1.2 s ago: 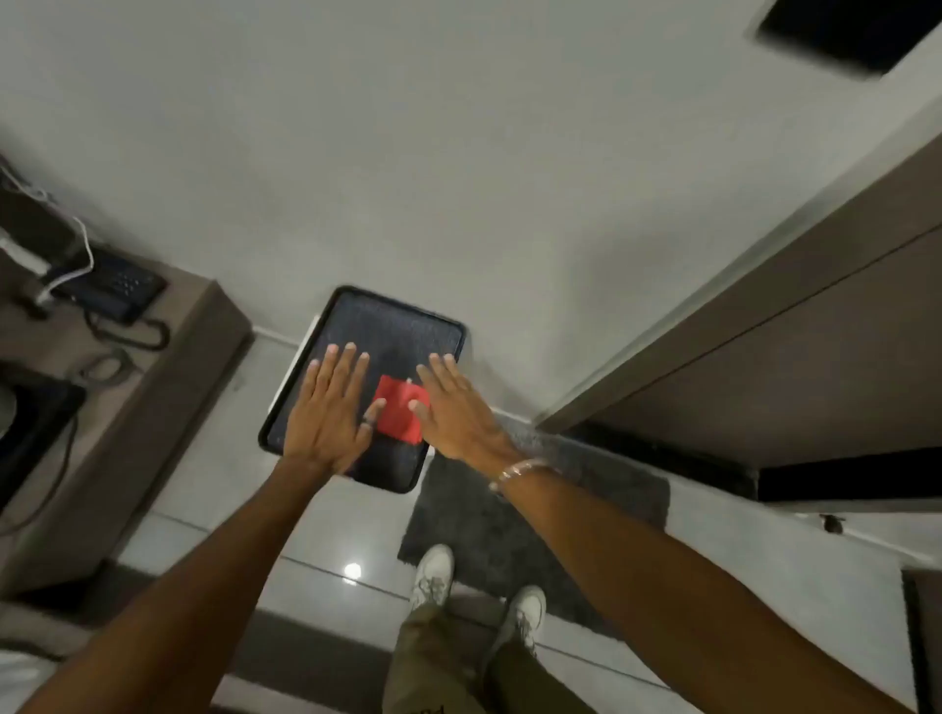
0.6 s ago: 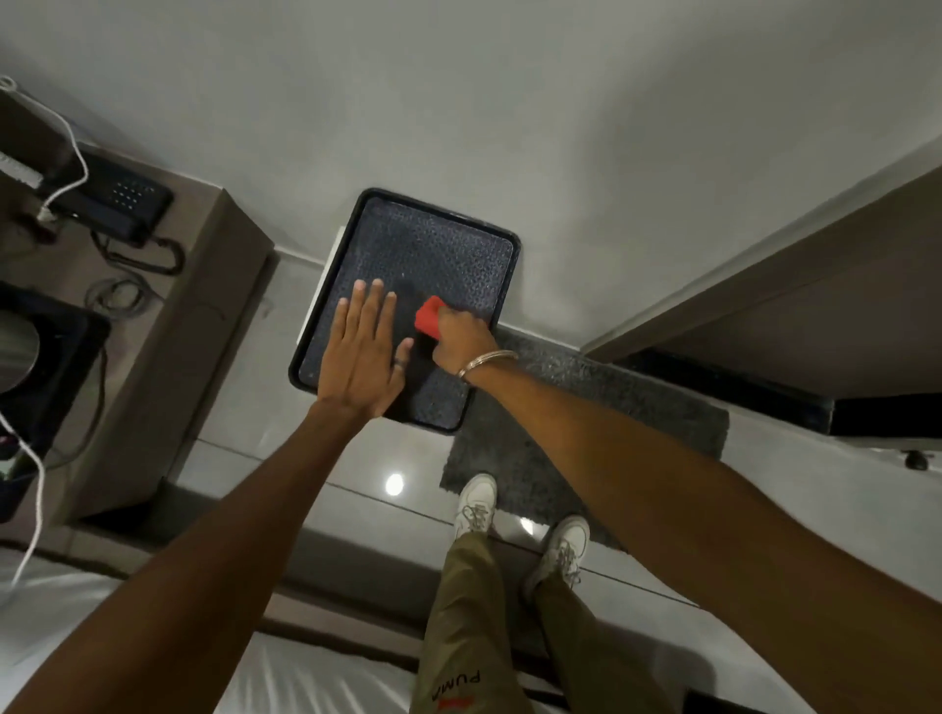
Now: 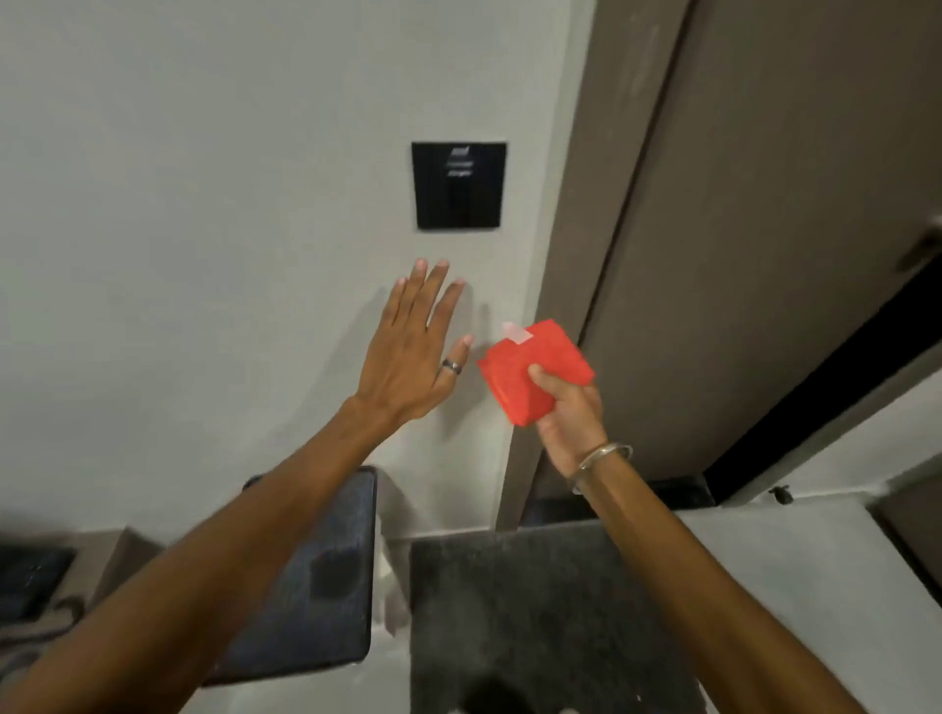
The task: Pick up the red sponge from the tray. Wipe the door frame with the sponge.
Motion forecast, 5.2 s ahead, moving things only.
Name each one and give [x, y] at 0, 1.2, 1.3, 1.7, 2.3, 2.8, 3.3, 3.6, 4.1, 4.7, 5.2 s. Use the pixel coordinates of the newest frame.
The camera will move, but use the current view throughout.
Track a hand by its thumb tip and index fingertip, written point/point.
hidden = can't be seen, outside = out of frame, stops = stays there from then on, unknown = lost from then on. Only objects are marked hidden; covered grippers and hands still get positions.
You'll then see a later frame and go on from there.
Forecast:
red folded sponge cloth: [534, 371] [638, 135] [640, 136] outside outside [661, 45] outside outside hidden hidden hidden
left hand: [465, 333]/[452, 276] outside outside outside outside outside outside outside unknown
right hand: [528, 372]/[542, 347] [560, 188]/[613, 115] [563, 182]/[615, 108] [598, 28]/outside outside [572, 110]/[623, 24] [592, 23]/outside outside unknown

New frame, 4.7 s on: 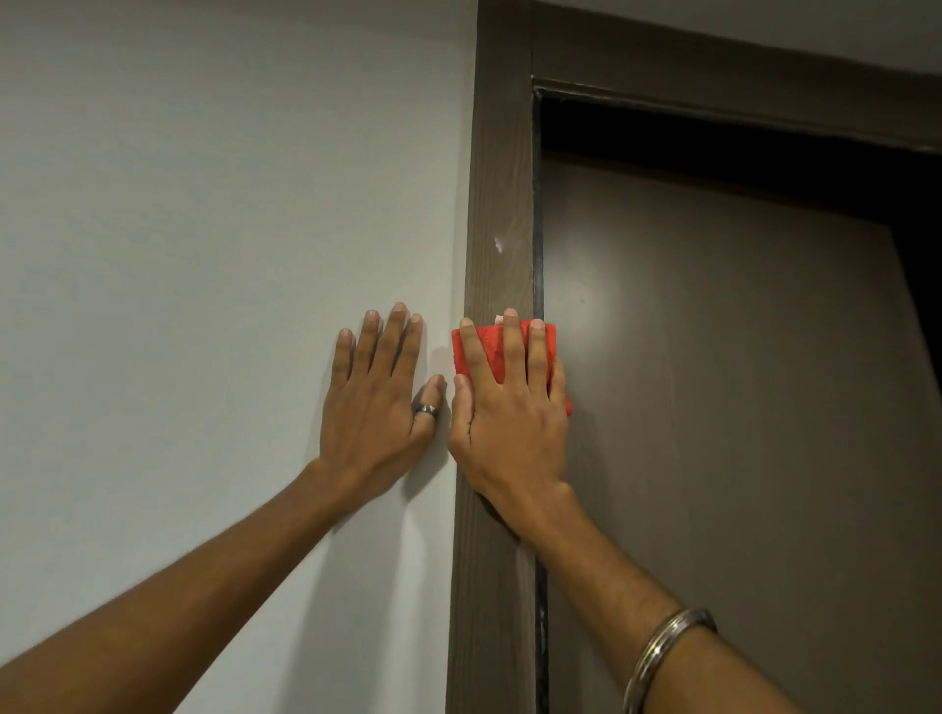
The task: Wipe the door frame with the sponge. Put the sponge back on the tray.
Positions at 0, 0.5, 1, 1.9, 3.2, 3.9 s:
red folded sponge cloth: [508, 362] [508, 225] [510, 147] [507, 432] outside hidden
left hand: [436, 377]/[408, 311] [427, 307]/[408, 244] [425, 309]/[407, 244] [404, 551]/[382, 476] outside unknown
right hand: [462, 374]/[478, 316] [465, 235]/[481, 187] [469, 151]/[484, 110] [457, 453]/[480, 396] outside unknown

